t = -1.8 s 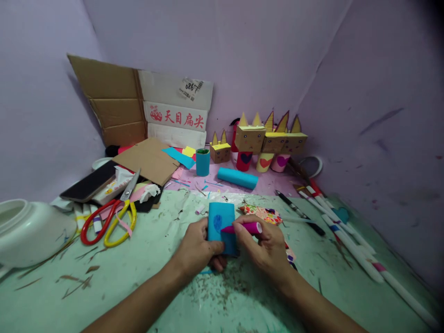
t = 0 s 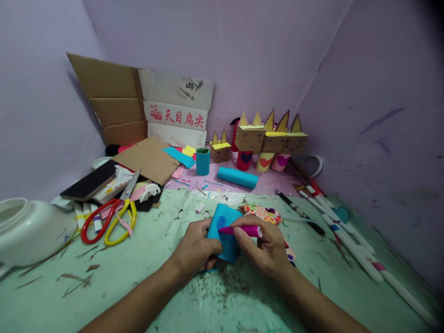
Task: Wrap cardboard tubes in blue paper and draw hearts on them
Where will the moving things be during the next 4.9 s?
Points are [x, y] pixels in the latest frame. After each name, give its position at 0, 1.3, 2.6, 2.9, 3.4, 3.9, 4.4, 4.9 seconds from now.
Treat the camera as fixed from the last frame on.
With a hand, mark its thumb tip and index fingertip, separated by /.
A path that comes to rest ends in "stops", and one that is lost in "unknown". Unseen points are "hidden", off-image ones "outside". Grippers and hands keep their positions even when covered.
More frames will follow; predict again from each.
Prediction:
blue paper-wrapped tube with heart drawing: [225, 230] [222, 226] [221, 226] [221, 225] [218, 221] [214, 218] [215, 220] [216, 221]
magenta marker: [242, 231] [248, 226] [243, 224] [246, 225] [253, 218] [249, 220] [242, 223] [239, 224]
left hand: [221, 250]/[223, 241] [224, 245]/[225, 231] [228, 246]/[225, 231] [228, 245]/[225, 231] [228, 239]/[222, 229] [225, 234]/[217, 224] [225, 236]/[219, 226] [225, 237]/[220, 229]
right hand: [236, 228]/[232, 233] [243, 221]/[239, 226] [238, 223]/[232, 220] [238, 224]/[234, 223] [247, 219]/[241, 215] [242, 216]/[238, 214] [236, 225]/[230, 218] [235, 227]/[227, 220]

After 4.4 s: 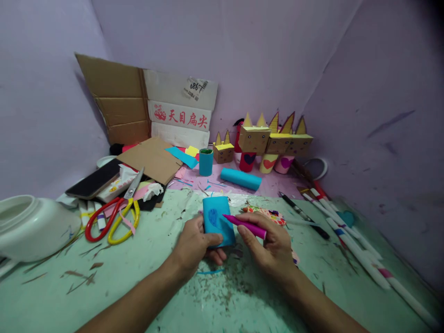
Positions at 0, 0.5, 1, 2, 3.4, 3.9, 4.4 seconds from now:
magenta marker: [246, 225] [243, 226] [244, 226] [243, 229] [242, 230] [243, 237] [247, 232]
right hand: [240, 227]/[234, 220] [238, 229]/[231, 222] [238, 228]/[232, 221] [239, 231]/[230, 225] [238, 231]/[230, 228] [237, 233]/[229, 232] [242, 230]/[235, 228]

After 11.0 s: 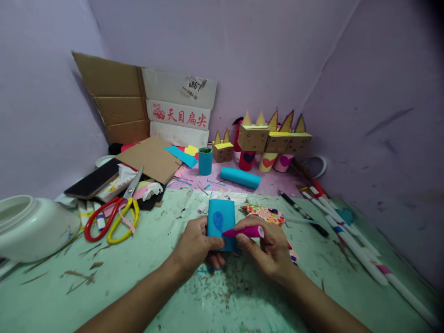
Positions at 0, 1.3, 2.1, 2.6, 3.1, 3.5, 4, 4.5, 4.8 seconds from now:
magenta marker: [245, 232] [246, 225] [248, 224] [249, 223] [248, 223] [249, 224] [244, 224] [246, 223] [248, 224]
right hand: [238, 235]/[233, 234] [240, 228]/[236, 225] [241, 225]/[236, 221] [242, 224]/[238, 219] [242, 223]/[238, 219] [242, 226]/[239, 218] [238, 227]/[233, 220] [240, 225]/[236, 218] [241, 225]/[236, 218]

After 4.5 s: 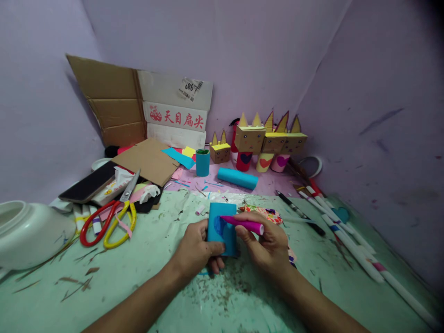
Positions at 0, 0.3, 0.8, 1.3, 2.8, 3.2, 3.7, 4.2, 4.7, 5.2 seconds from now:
magenta marker: [243, 224] [245, 225] [246, 225] [246, 226] [244, 225] [245, 225] [247, 225] [247, 226] [257, 220] [250, 220]
right hand: [237, 226]/[233, 219] [238, 226]/[233, 220] [240, 226]/[235, 221] [240, 227]/[234, 223] [237, 228]/[233, 220] [240, 227]/[235, 220] [241, 226]/[236, 220] [241, 226]/[236, 222] [251, 220]/[248, 215] [243, 222]/[239, 216]

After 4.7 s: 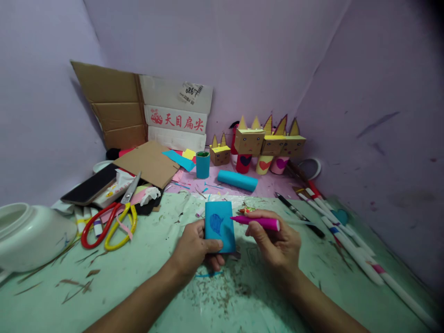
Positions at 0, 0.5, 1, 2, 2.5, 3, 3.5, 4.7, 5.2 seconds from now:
magenta marker: [256, 222] [249, 222] [247, 225] [247, 225] [243, 229] [247, 227] [245, 229] [242, 228] [241, 233]
right hand: [251, 221]/[248, 217] [243, 224]/[239, 218] [240, 227]/[235, 222] [241, 225]/[237, 220] [238, 230]/[234, 226] [240, 228]/[235, 224] [238, 229]/[233, 226] [236, 231]/[230, 229] [235, 231]/[230, 231]

